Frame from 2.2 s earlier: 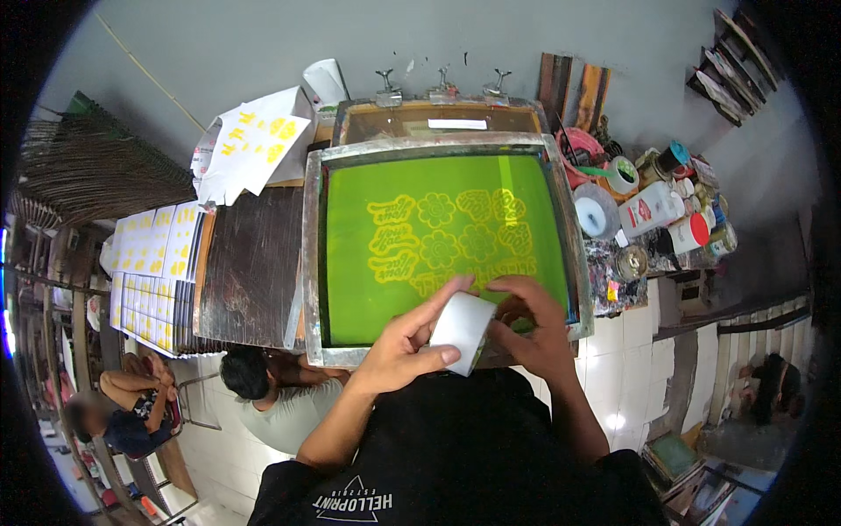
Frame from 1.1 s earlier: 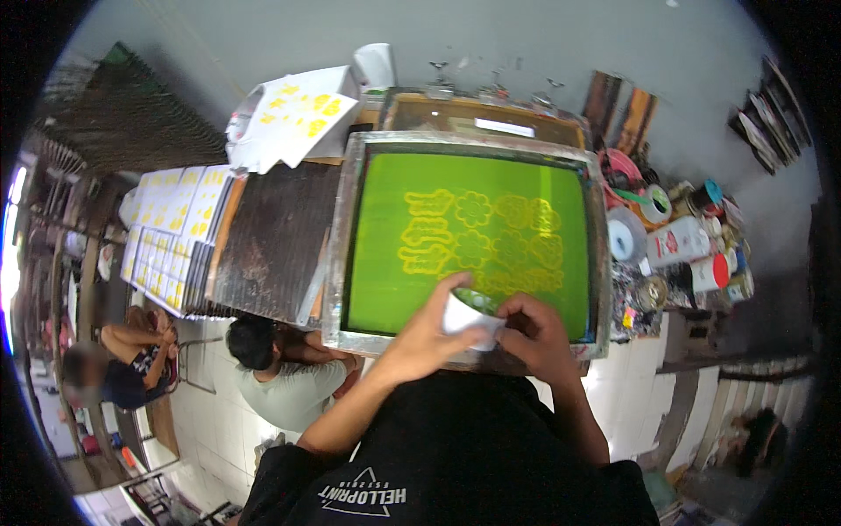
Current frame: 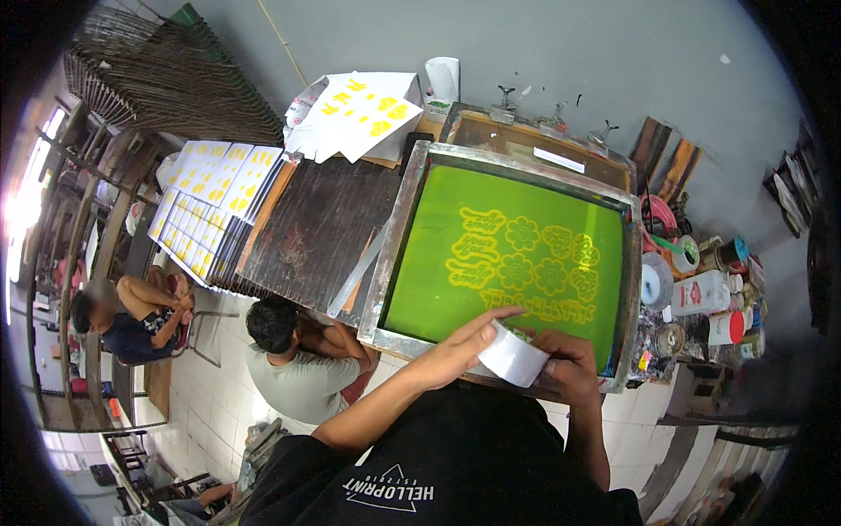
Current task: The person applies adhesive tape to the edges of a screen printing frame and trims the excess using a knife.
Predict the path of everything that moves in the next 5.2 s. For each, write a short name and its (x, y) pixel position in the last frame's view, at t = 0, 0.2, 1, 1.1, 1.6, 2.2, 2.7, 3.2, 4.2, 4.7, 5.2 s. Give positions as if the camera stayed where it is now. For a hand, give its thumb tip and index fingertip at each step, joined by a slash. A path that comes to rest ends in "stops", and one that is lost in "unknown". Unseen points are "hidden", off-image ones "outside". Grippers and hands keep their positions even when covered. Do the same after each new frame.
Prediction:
roll of clear tape: (513, 354) (511, 351) (525, 361) (527, 363) (526, 365) (507, 341) (501, 342) stops
left hand: (488, 317)/(520, 315) (515, 342)/(518, 300) (535, 354)/(535, 355) (532, 356)/(538, 355) (493, 360)/(521, 353) (509, 322)/(518, 306) (472, 299)/(509, 301) (499, 323)/(497, 297) (498, 323)/(495, 304) (501, 326)/(499, 311) (505, 328)/(497, 303)
right hand: (547, 365)/(537, 361) (534, 373)/(531, 363) (549, 327)/(539, 345) (556, 323)/(544, 348) (551, 327)/(540, 347) (528, 330)/(528, 333) (532, 360)/(519, 348) (520, 354)/(511, 340) (521, 353)/(511, 343) stops

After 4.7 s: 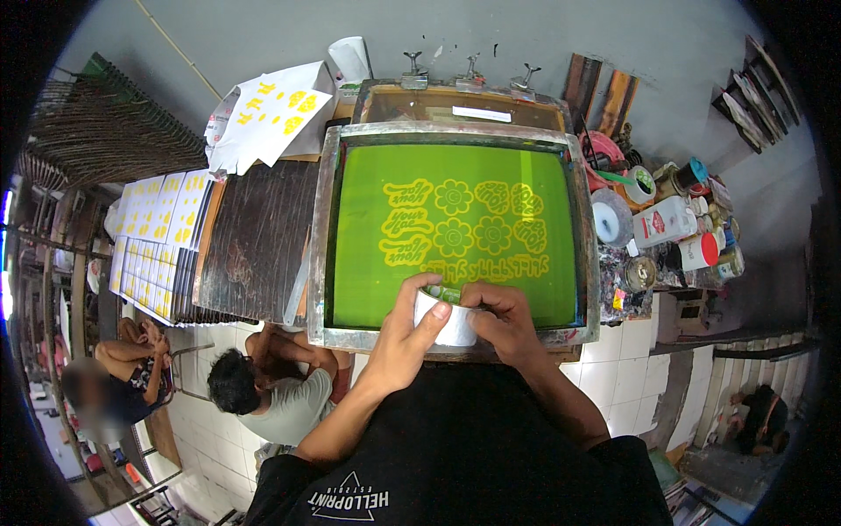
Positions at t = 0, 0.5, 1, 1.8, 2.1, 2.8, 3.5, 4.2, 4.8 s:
roll of clear tape: (445, 317) (444, 316) (442, 316) (462, 342) (467, 336) (457, 334) (461, 327) (470, 324) (449, 313)
left hand: (440, 302)/(439, 285) (445, 303)/(435, 277) (430, 297)/(431, 279) (448, 335)/(454, 336) (444, 327)/(454, 330) (436, 326)/(453, 327) (434, 320)/(454, 308) (446, 315)/(453, 307) (437, 299)/(437, 289)
right hand: (472, 322)/(465, 318) (473, 318)/(463, 316) (467, 316)/(460, 311) (481, 331)/(485, 312) (478, 329)/(481, 314) (470, 325)/(481, 312) (483, 314)/(488, 300) (485, 302)/(490, 292) (471, 299)/(469, 283)

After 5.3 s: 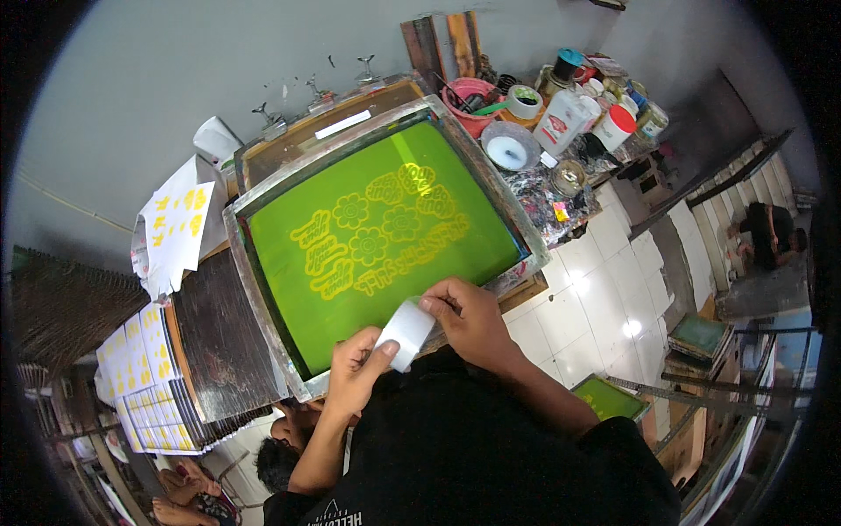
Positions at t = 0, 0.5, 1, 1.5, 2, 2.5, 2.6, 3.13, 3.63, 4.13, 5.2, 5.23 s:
roll of clear tape: (403, 335) (404, 347) (403, 346) (405, 348) (282, 396) (280, 401) (277, 402) (280, 398) (283, 399) (285, 403) hidden hidden
red utility knife: hidden hidden hidden hidden hidden hidden hidden (529, 44) (435, 162) (379, 325) (338, 396) (337, 395)
strip of clear tape: hidden (478, 297) (482, 294) (489, 293) (424, 337) (414, 314) (419, 307) (418, 308) (394, 339) (368, 362) (399, 350) (399, 349)
left hand: (393, 345)/(396, 349) (402, 344)/(395, 347) (401, 340)/(396, 342) (401, 348)/(395, 352) (290, 396)/(282, 387) (291, 408)/(284, 388) (291, 412)/(281, 392) (293, 413)/(279, 392) (295, 406)/(284, 382) (301, 417)/(290, 385) (312, 396)/(300, 382) (312, 395)/(300, 381)
right hand: (422, 305)/(427, 302) (539, 248)/(539, 246) (538, 240)/(540, 243) (538, 235)/(538, 238) (549, 234)/(550, 240) (531, 106)/(533, 106) (517, 89)/(523, 88) (538, 30)/(543, 32) (443, 166)/(430, 150) (391, 342)/(383, 330) (342, 423)/(354, 394) (340, 420)/(352, 392)

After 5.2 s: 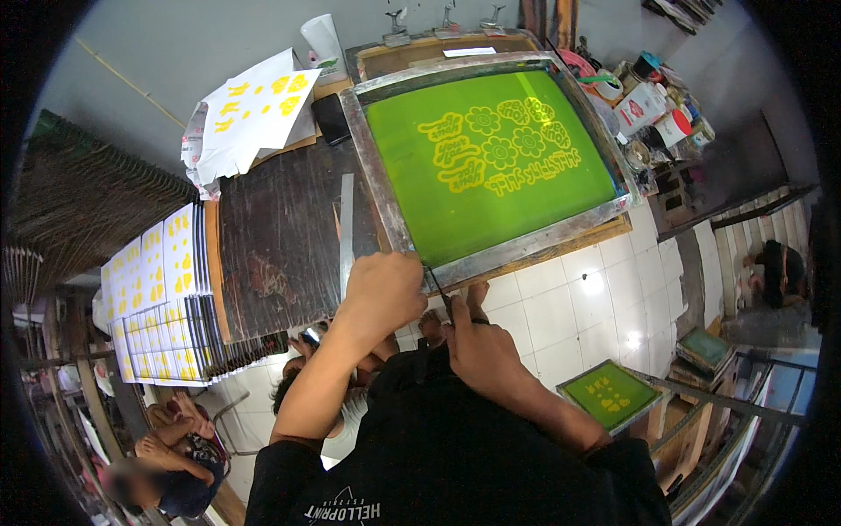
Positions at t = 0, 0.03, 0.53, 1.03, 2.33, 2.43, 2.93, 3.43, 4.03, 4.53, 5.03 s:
roll of clear tape: hidden hidden hidden (464, 227) (461, 169) (400, 199) (384, 231) hidden hidden hidden hidden
red utility knife: (444, 299) (443, 297) (484, 234) (525, 185) (621, 154) (622, 153) (538, 198) (428, 260) (515, 102) (418, 63) (437, 57)
strip of clear tape: (536, 242) (537, 242) (531, 258) stops
strip of clear tape: hidden hidden hidden hidden (546, 171) (529, 184) (500, 194) (516, 201) (507, 198) (509, 190) (515, 193)
left hand: (417, 295)/(403, 278) (418, 294)/(404, 277) (414, 295)/(398, 275) (477, 247)/(459, 203) (457, 170)/(466, 155) (402, 198)/(410, 184) (396, 247)/(388, 205) (404, 250)/(387, 226) (403, 251)/(390, 225) (392, 250)/(393, 227) (396, 259)/(397, 220)
right hand: (447, 330)/(460, 299) (445, 327)/(458, 297) (476, 261)/(502, 230) (507, 208)/(511, 217) (606, 164)/(616, 165) (608, 165)/(618, 166) (542, 218)/(548, 188) (435, 288)/(443, 248) (515, 117)/(517, 101) (425, 63)/(417, 53) (447, 226)/(443, 220)

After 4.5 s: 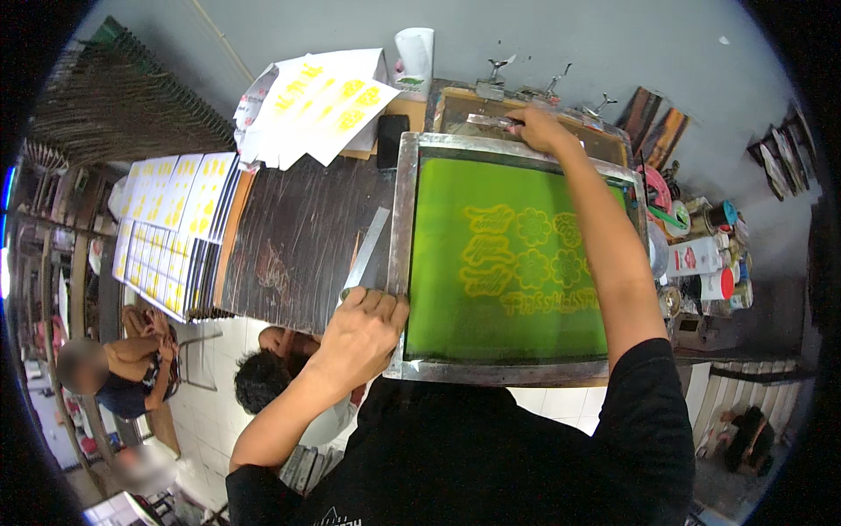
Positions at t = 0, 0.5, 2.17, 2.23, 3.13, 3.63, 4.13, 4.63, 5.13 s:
red utility knife: (503, 124) (524, 130) stops
strip of clear tape: (518, 325) (524, 327) (605, 359) (599, 356) (551, 188) (533, 166) stops
left hand: (385, 330)/(395, 310) (385, 339)/(401, 306) (526, 456)/(519, 437) (526, 454)/(529, 434) (415, 172)/(403, 147) (410, 154)/(403, 156) (414, 157)/(408, 156) (415, 161)/(411, 158) (412, 165)/(408, 159)
right hand: (510, 127)/(507, 111) (444, 331)/(446, 318) (655, 306)/(646, 281) (651, 308)/(640, 286) (651, 203)/(650, 196) (631, 182)/(629, 179) (629, 189)/(631, 188) (624, 191)/(623, 190) (618, 193)/(626, 185)

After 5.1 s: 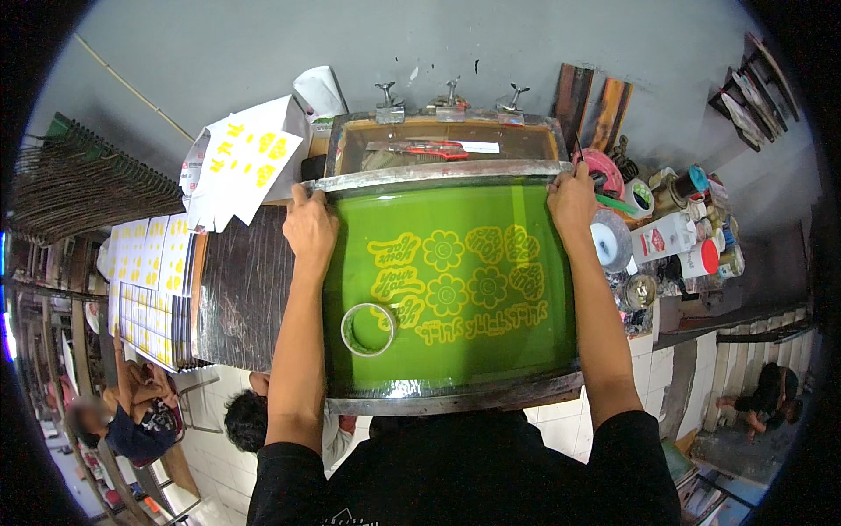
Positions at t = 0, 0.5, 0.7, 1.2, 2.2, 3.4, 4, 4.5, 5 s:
strip of clear tape: (453, 397) (453, 397) (453, 397) (453, 397) (453, 397) (459, 393) (460, 430) (457, 397) (453, 397)
left hand: (324, 209)/(319, 204) (380, 216)/(379, 208) (405, 213)/(407, 203) (344, 210)/(337, 200) (321, 195)/(338, 167) (339, 392)/(339, 386) (318, 414)/(318, 407) (327, 396)/(328, 396) (327, 395)/(324, 394)
right hand: (556, 188)/(564, 178) (494, 202)/(492, 186) (420, 220)/(417, 202) (546, 201)/(550, 193) (541, 194)/(547, 186) (601, 361)/(598, 356) (627, 405)/(627, 401) (597, 368)/(595, 367) (593, 365)/(595, 363)

